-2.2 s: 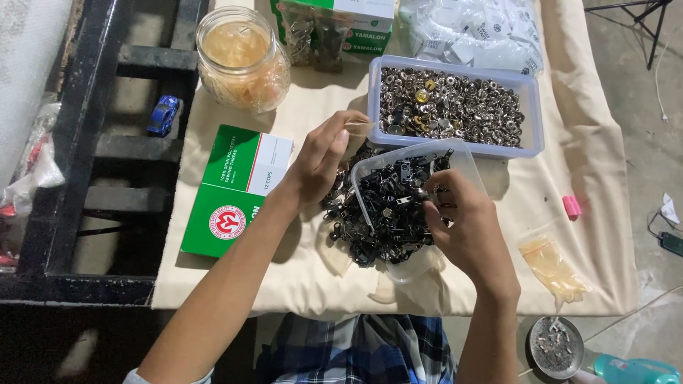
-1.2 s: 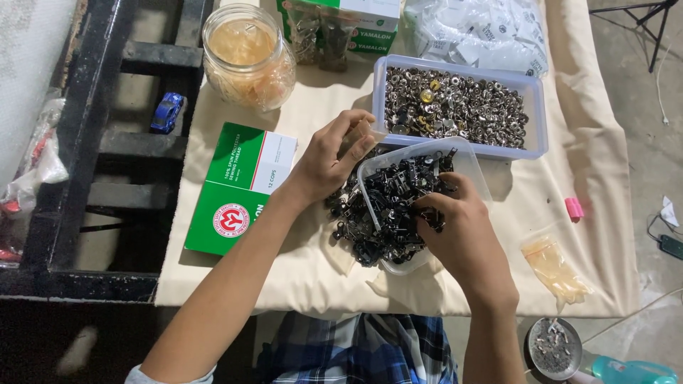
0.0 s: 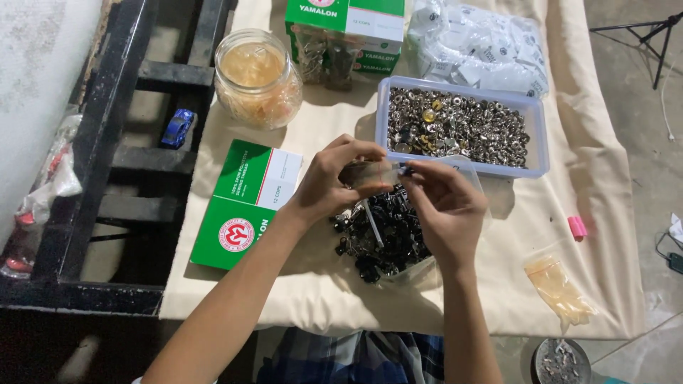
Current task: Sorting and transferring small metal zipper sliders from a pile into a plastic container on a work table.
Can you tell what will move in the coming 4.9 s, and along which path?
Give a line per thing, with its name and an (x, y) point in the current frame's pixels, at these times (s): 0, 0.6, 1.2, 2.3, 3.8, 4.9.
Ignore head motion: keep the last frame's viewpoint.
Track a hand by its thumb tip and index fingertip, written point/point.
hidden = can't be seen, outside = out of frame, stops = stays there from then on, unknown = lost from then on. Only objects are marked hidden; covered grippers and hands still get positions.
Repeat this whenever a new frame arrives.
small amber zip bag: (368, 175) (355, 147) (344, 142) (355, 153) (356, 152) (358, 162)
left hand: (389, 190)/(385, 155) (349, 140)/(366, 136) (362, 143)/(360, 127) (371, 152)/(371, 141) (376, 155)/(368, 142) (384, 173)/(370, 155)
right hand: (404, 182)/(414, 165) (412, 196)/(420, 173) (421, 209)/(414, 192) (443, 203)/(438, 185) (393, 238)/(395, 198) (430, 197)/(436, 184)

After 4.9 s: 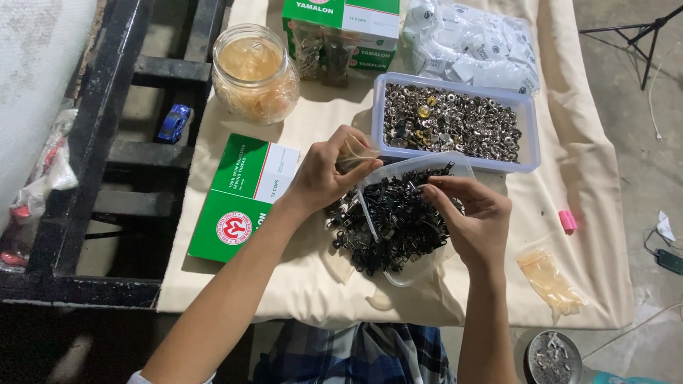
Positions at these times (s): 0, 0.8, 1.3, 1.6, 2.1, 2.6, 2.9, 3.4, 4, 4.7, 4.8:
small amber zip bag: (354, 155) (362, 158) (361, 156) (357, 147) (353, 148) (355, 147) (356, 149) (357, 162) (338, 146) (346, 144) (346, 145)
black zipper slider: hidden hidden hidden hidden hidden hidden (401, 222) (410, 166) hidden hidden hidden
left hand: (380, 166)/(367, 148) (371, 181)/(377, 145) (373, 173)/(375, 141) (374, 157)/(363, 146) (375, 146)/(367, 146) (375, 152)/(365, 137) (377, 164)/(366, 140) (384, 174)/(371, 151) (361, 140)/(357, 137) (356, 131)/(360, 131) (356, 130)/(360, 131)
right hand: (425, 189)/(431, 176) (395, 216)/(391, 192) (419, 201)/(411, 181) (407, 223)/(417, 187) (428, 203)/(423, 178) (402, 232)/(395, 220) (401, 231)/(400, 220) (416, 169)/(429, 164) (421, 173)/(417, 163) (392, 214)/(412, 175) (390, 215)/(412, 176)

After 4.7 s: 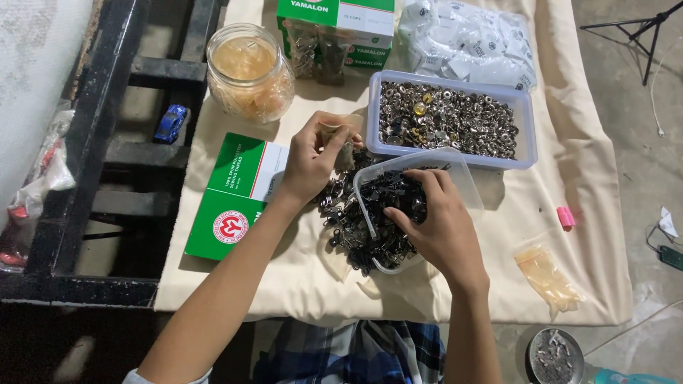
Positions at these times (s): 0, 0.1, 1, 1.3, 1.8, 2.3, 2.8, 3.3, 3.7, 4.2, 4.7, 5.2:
small amber zip bag: (339, 143) (339, 144) (335, 104) (331, 73) stops
left hand: (349, 130)/(353, 129) (349, 129)/(353, 130) (337, 128)/(307, 88) (350, 137)/(332, 107) (377, 181)/(375, 151) (355, 175)/(359, 151) (349, 159)/(351, 151) (352, 161)/(366, 152) (367, 246)/(352, 199) (353, 231)/(356, 217) (352, 228)/(348, 219) (280, 87)/(273, 67)
right hand: (386, 213)/(406, 174) (385, 214)/(406, 175) (346, 99)/(348, 92) (346, 62)/(343, 68) (393, 170)/(392, 169) (387, 197)/(386, 195) (386, 195)/(384, 194) (394, 200)/(393, 198) (413, 225)/(409, 223) (406, 216)/(402, 218) (401, 214)/(400, 213) (387, 199)/(388, 203)

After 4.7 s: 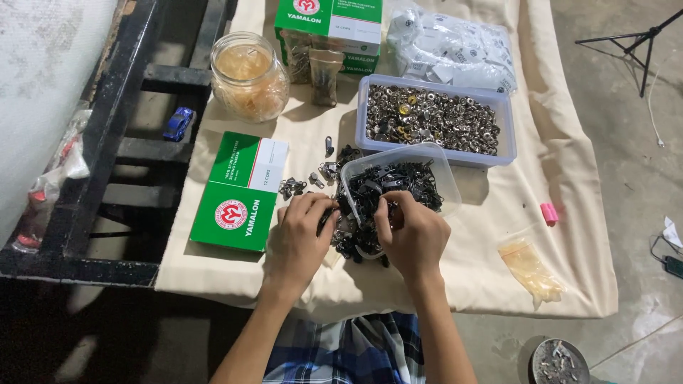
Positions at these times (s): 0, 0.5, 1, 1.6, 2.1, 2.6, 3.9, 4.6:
small amber zip bag: hidden hidden hidden (273, 64) (374, 210) (353, 216) (345, 221) (352, 209)
left hand: (339, 215)/(336, 208) (273, 84)/(266, 66) (281, 68)/(273, 85) (247, 73)/(238, 73) (374, 204)/(370, 195) (351, 216)/(359, 212) (357, 218)/(344, 205) (342, 210)/(340, 208)
right hand: (384, 202)/(384, 201) (372, 188)/(372, 192) (368, 187)/(368, 191) (372, 185)/(373, 189) (380, 207)/(390, 194) (355, 213)/(359, 202) (374, 211)/(376, 212) (377, 209)/(380, 206)

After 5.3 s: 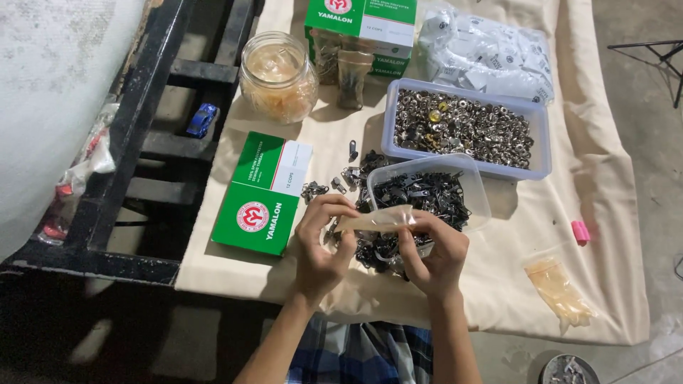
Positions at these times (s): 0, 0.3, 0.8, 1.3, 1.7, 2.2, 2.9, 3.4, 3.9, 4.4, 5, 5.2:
small amber zip bag: (375, 221) (377, 230) (355, 224) (349, 215) (354, 217) (359, 217) (362, 234) (361, 229) (356, 227) (342, 225) (313, 221) (316, 210)
left hand: (351, 228)/(359, 217) (399, 253)/(390, 215) (383, 230)/(364, 204) (370, 216)/(350, 186) (379, 221)/(352, 188) (370, 214)/(358, 190) (380, 232)/(378, 219) (386, 235)/(365, 190) (386, 228)/(369, 200) (361, 227)/(351, 197) (337, 206)/(315, 189) (333, 203)/(331, 193)
right hand: (403, 224)/(398, 226) (384, 248)/(390, 247) (425, 221)/(417, 212) (404, 214)/(425, 183) (411, 209)/(413, 202) (395, 246)/(422, 176) (419, 205)/(421, 179) (457, 207)/(456, 180) (461, 209)/(448, 188) (428, 220)/(444, 186) (364, 246)/(357, 225) (369, 241)/(366, 219)

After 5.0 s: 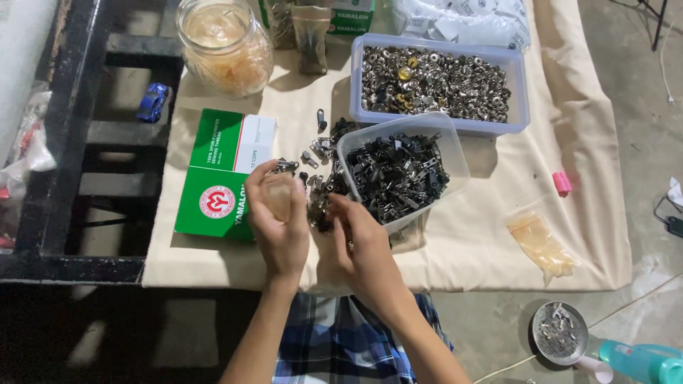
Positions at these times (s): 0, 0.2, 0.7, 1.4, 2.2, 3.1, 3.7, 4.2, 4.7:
small amber zip bag: (279, 197) (281, 185) (300, 188) (310, 194) (298, 200) (316, 206) (297, 195) (308, 202) (315, 200)
clear square tub of black zipper sliders: (402, 173) (404, 171) (444, 163) stops
left hand: (303, 179)/(277, 162) (299, 176)/(297, 165) (314, 174)/(296, 152) (323, 183)/(319, 177) (315, 191)/(305, 175) (339, 215)/(322, 188) (314, 191)/(310, 176) (320, 195)/(325, 180) (320, 197)/(330, 181)
right hand: (336, 218)/(327, 196) (342, 212)/(337, 189) (331, 200)/(346, 163) (338, 237)/(359, 195) (336, 223)/(345, 196) (363, 208)/(358, 195) (365, 207)/(356, 193) (347, 214)/(341, 188) (377, 191)/(403, 163)

